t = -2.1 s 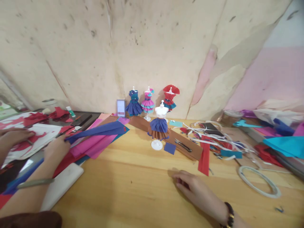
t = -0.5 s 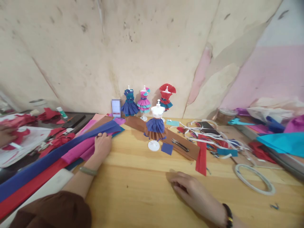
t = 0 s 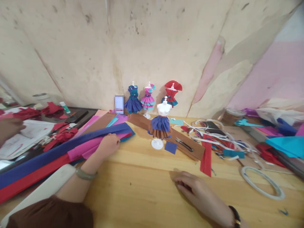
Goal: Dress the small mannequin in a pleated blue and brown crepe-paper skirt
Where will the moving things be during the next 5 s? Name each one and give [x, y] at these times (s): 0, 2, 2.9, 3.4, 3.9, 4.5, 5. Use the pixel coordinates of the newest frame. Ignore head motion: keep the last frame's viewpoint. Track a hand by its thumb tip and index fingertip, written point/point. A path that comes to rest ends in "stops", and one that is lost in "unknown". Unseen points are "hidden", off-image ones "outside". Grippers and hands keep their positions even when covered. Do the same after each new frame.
teal crepe-paper sheet: [124, 137] [124, 137] [118, 165] [136, 179] [147, 170] [151, 168] [144, 163]
right hand: [178, 183]/[174, 188] [178, 183]/[174, 188] [179, 178]/[174, 176] [177, 184]/[174, 177] [198, 162]/[194, 162] [202, 160]/[199, 158] [180, 179]/[176, 176]

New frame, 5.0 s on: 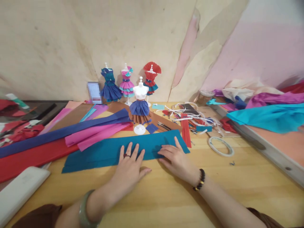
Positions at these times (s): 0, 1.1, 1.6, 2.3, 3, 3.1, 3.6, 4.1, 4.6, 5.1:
teal crepe-paper sheet: [127, 151] [127, 152] [124, 157] [142, 157] [124, 135] [125, 135] [109, 136] [121, 140] [119, 134] [118, 138]
left hand: [150, 168]/[145, 151] [156, 176]/[152, 157] [149, 161]/[150, 148] [120, 139]/[124, 135] [122, 135]/[119, 128] [124, 139]/[122, 130] [94, 132]/[100, 132] [127, 136]/[123, 132] [134, 148]/[129, 136] [144, 165]/[144, 153]
right hand: [161, 158]/[157, 157] [168, 141]/[165, 136] [175, 148]/[171, 149] [191, 159]/[187, 156] [157, 151]/[161, 154] [159, 151]/[162, 153] [156, 155]/[159, 158] [157, 150]/[154, 150] [167, 132]/[165, 133] [176, 129]/[172, 127]

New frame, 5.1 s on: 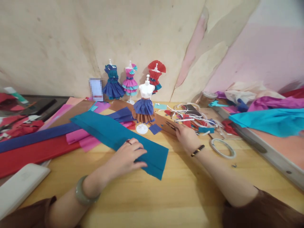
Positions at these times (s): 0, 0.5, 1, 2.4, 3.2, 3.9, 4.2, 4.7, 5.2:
small black thread snips: [172, 127] [187, 160] [186, 169] [170, 170] [178, 170] [173, 162] [167, 158] [174, 169] [168, 168]
left hand: [146, 165]/[146, 152] [139, 163]/[149, 166] [147, 161]/[149, 162] [147, 163]/[150, 166] stops
right hand: [178, 130]/[174, 127] [194, 164]/[188, 159] [188, 172]/[183, 167] [179, 178]/[168, 165] [185, 178]/[177, 167] [172, 167]/[179, 174] [168, 160]/[179, 171] [177, 174]/[175, 171] [171, 175]/[167, 164]

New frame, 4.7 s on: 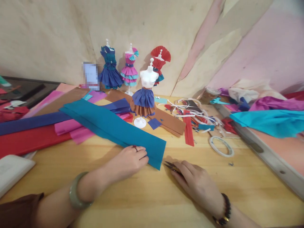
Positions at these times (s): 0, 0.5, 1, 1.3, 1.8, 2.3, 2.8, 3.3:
small black thread snips: [173, 167] [166, 166] [164, 164] stops
right hand: [174, 171]/[171, 167] [168, 171]/[164, 161] [167, 170]/[163, 160] [168, 170]/[162, 160] [169, 169]/[163, 160] [167, 170]/[163, 160] stops

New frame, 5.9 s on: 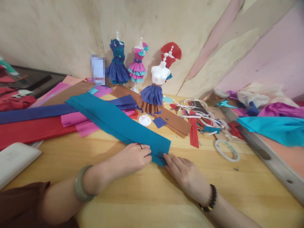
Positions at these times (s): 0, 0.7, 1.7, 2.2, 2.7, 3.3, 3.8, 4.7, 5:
small black thread snips: [162, 158] [161, 157] [160, 157] [157, 156] [158, 156] [157, 155] stops
right hand: [167, 166]/[162, 156] [168, 166]/[162, 157] [168, 164]/[161, 155] [167, 163]/[159, 154] [167, 164]/[159, 154] [166, 161]/[158, 153] stops

